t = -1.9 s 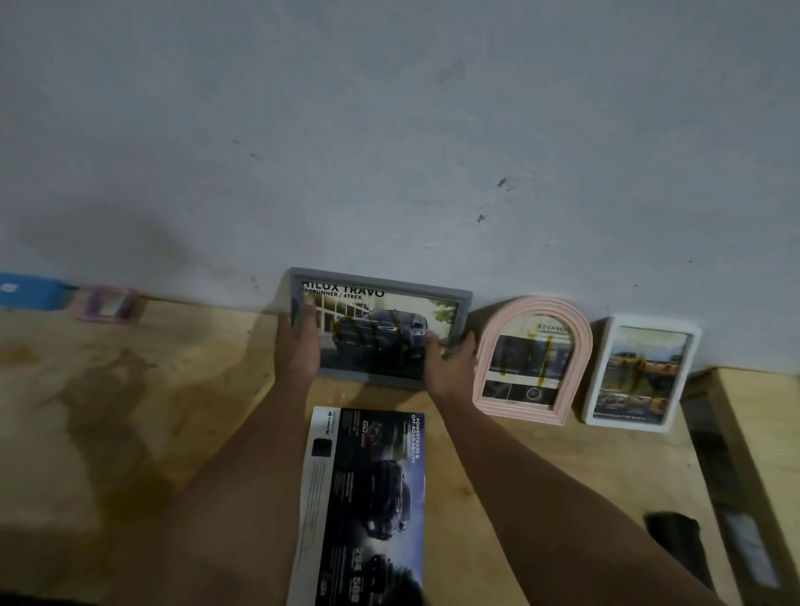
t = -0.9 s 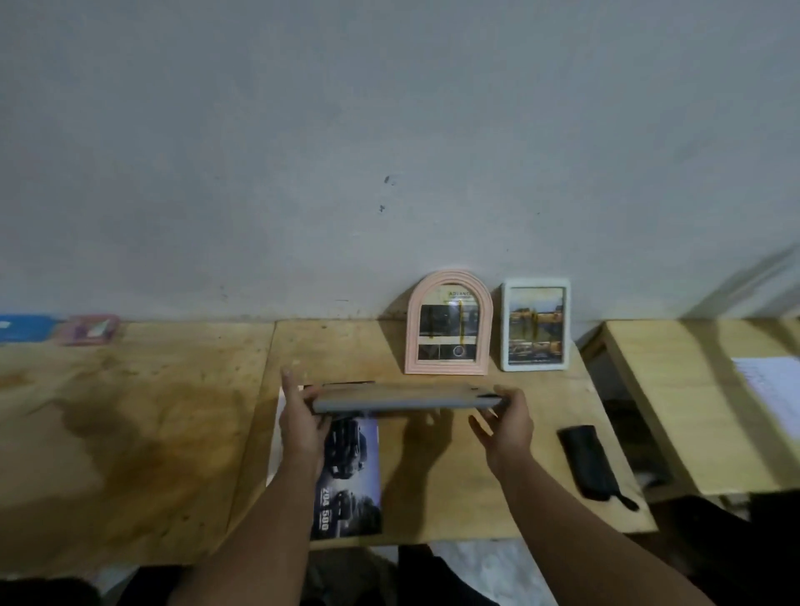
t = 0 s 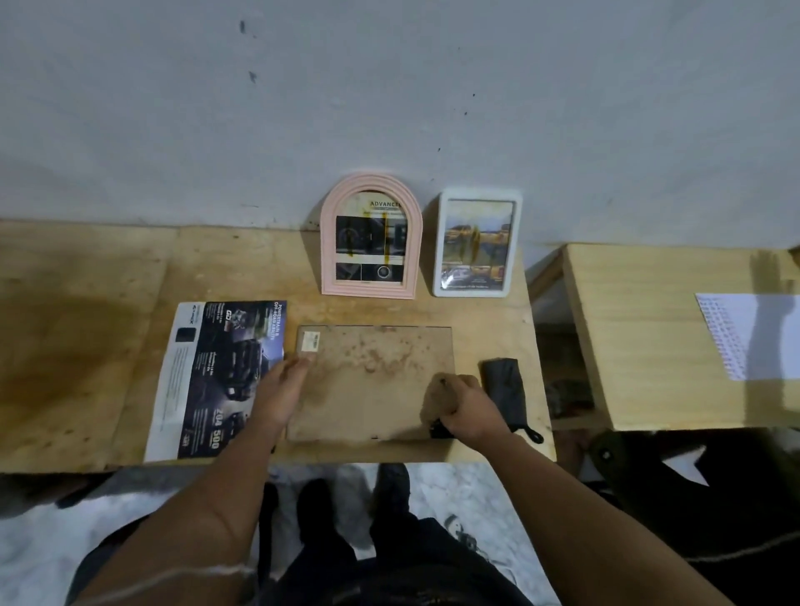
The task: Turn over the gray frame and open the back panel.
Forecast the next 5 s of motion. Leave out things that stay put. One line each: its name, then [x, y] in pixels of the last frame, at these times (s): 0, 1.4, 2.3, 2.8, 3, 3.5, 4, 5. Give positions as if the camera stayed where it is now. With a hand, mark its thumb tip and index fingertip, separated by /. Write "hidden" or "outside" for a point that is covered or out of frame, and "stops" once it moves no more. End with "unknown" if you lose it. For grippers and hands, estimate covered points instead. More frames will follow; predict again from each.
brown cardboard back panel: [372, 382] [376, 381] [379, 380] [391, 380] [396, 383] [430, 386] [349, 358] [202, 266]
left hand: [309, 359]/[307, 361] [333, 393]/[312, 382] [333, 394]/[312, 384] [336, 395]/[312, 378] [337, 397]/[314, 379] [336, 387]/[319, 382] [260, 381]/[262, 375] [118, 267]/[124, 269]
right hand: [446, 416]/[444, 378] [455, 409]/[448, 376] [450, 394]/[461, 396] [469, 397]/[471, 393] [476, 401]/[473, 392] [520, 396]/[509, 367] [431, 366]/[425, 339] [255, 284]/[252, 272]

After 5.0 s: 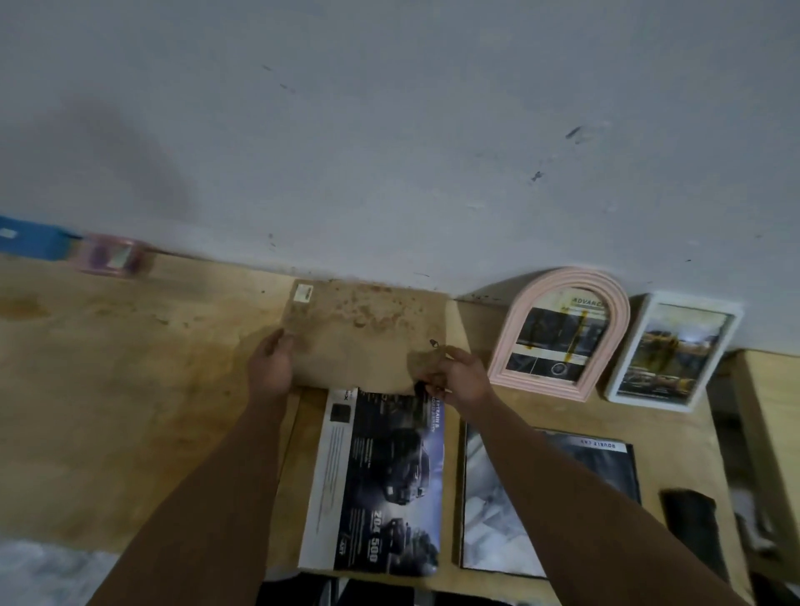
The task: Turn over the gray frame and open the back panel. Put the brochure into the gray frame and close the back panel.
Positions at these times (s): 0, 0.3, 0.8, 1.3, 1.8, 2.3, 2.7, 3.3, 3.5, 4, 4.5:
Hilux car picture sheet: [548, 504] [548, 504] [548, 504] [533, 496] [540, 495] [570, 493] [488, 457] [305, 449] [269, 459] [267, 444] [253, 452]
left hand: [289, 336]/[287, 333] [316, 343]/[304, 348] [460, 459]/[451, 437] [501, 516]/[481, 482] [513, 520]/[488, 490] [523, 504]/[500, 490] [432, 513]/[425, 500] [258, 530]/[220, 508] [247, 545]/[222, 527] [297, 517]/[262, 466] [297, 510]/[257, 466]
right hand: [432, 374]/[430, 359] [460, 396]/[455, 379] [600, 505]/[617, 468] [591, 527]/[641, 473] [605, 528]/[637, 479] [677, 547]/[666, 504] [605, 507]/[597, 467] [394, 409]/[389, 400] [343, 408]/[338, 381] [408, 453]/[430, 393] [423, 449]/[434, 403]

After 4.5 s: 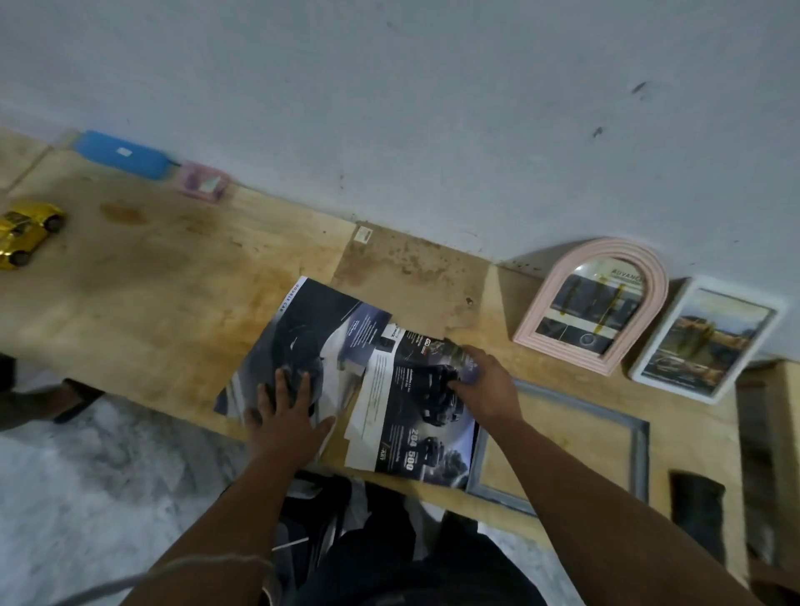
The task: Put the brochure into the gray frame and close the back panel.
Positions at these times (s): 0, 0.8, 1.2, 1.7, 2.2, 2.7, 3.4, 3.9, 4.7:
car brochure with white strip: [415, 406] [531, 413] [579, 449] [569, 461] [562, 458] [557, 457] [555, 471] stops
left hand: [332, 414]/[303, 373] [472, 397]/[467, 414] [525, 454]/[529, 439] [518, 443]/[485, 403] [524, 459]/[507, 405] [512, 466]/[506, 419] [477, 424]/[468, 385] [394, 366]/[375, 327] [394, 386]/[366, 341]
right hand: [450, 383]/[465, 346] [594, 415]/[578, 398] [680, 472]/[650, 468] [641, 508]/[645, 516] [643, 513]/[639, 525] [625, 521]/[637, 480] [604, 445]/[607, 420] [464, 322]/[487, 307] [468, 305]/[479, 297]

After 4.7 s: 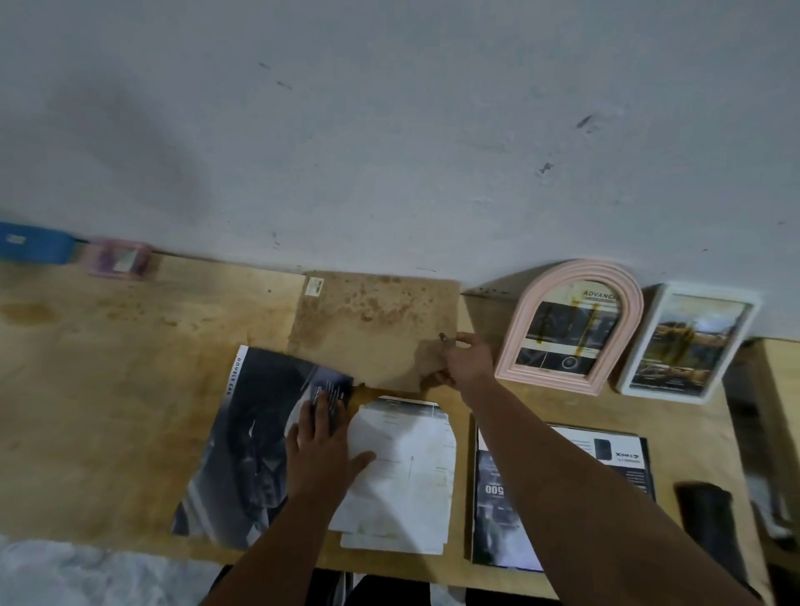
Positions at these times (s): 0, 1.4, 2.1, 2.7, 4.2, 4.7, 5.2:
brown cardboard back panel: [374, 332] [602, 502] [575, 505] [570, 503] [566, 498] [572, 503] [572, 506]
left hand: [373, 456]/[335, 407] [487, 501]/[464, 468] [511, 548]/[483, 506] [511, 541]/[485, 512] [548, 494]/[513, 433] [526, 533]/[496, 480] [506, 558]/[482, 501]
right hand: [438, 351]/[449, 337] [699, 518]/[692, 480] [639, 538]/[670, 489] [631, 532]/[664, 490] [575, 527]/[583, 442] [619, 563]/[625, 489] [615, 564]/[621, 490]

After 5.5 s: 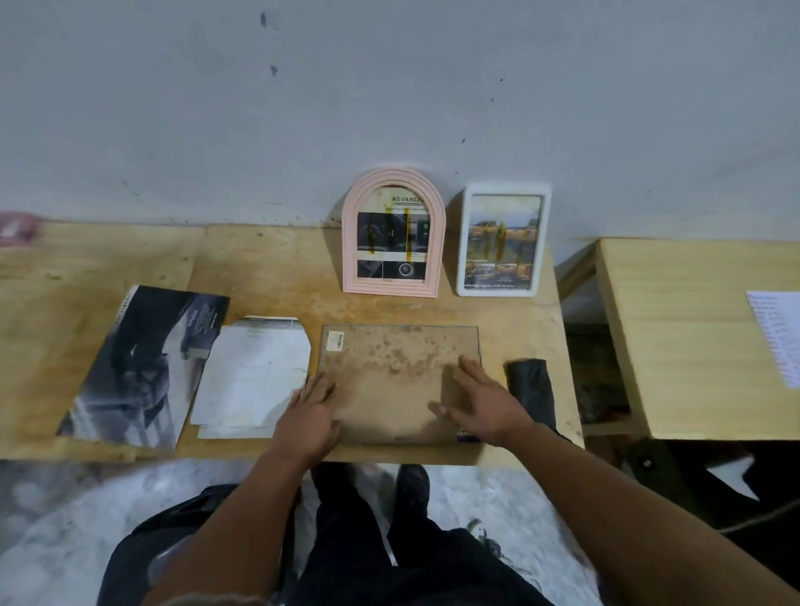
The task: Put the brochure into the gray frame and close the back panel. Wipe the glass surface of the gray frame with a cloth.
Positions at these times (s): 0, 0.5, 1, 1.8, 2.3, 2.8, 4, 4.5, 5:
gray picture frame: [400, 384] [403, 387] [400, 340] [405, 371] stops
car brochure with white strip: [468, 436] [474, 434] [401, 341] [406, 371] stops
black cloth: [531, 392] [531, 392] [531, 392] [528, 395] [526, 396] [509, 378] [357, 352] [358, 353] [361, 378]
left hand: [341, 424]/[336, 387] [331, 412]/[326, 388] [296, 323]/[307, 336] [342, 338]/[335, 349] [350, 361]/[334, 356] [344, 389]/[319, 371] [362, 429]/[330, 367] stops
right hand: [439, 407]/[455, 364] [475, 393]/[483, 370] [500, 339]/[491, 350] [525, 397]/[552, 383] [515, 394]/[545, 388] [507, 369]/[499, 369] [359, 363]/[366, 349] [362, 357]/[364, 355] [370, 384]/[364, 368]

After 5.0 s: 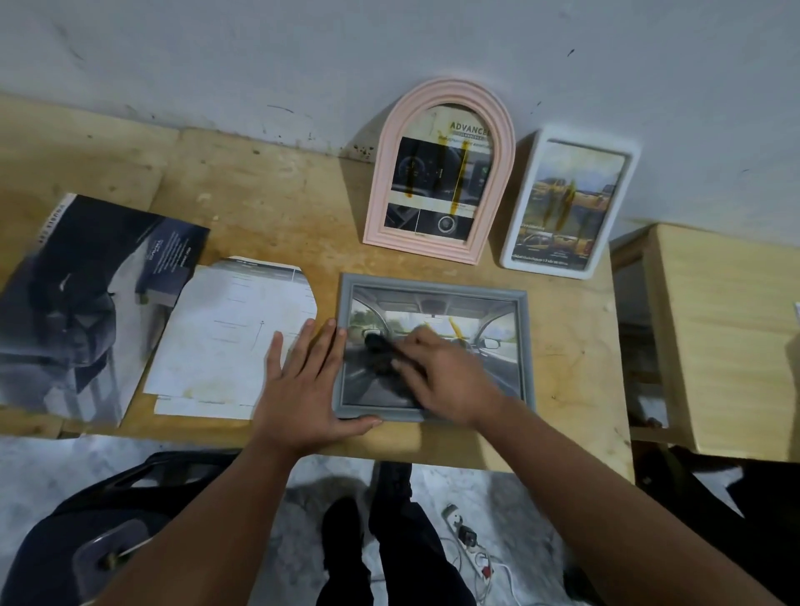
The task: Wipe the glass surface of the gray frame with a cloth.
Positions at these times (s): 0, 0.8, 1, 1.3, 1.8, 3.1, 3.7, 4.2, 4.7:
black cloth: [381, 352] [400, 347] [403, 389] [418, 327] [433, 325] [416, 396] [480, 351] [487, 369] [370, 403]
right hand: [397, 362]/[387, 341] [414, 366]/[412, 350] [421, 396]/[410, 383] [432, 345]/[431, 334] [445, 336]/[446, 324] [435, 394]/[428, 386] [499, 358]/[496, 344] [506, 379]/[504, 370] [394, 409]/[390, 398]

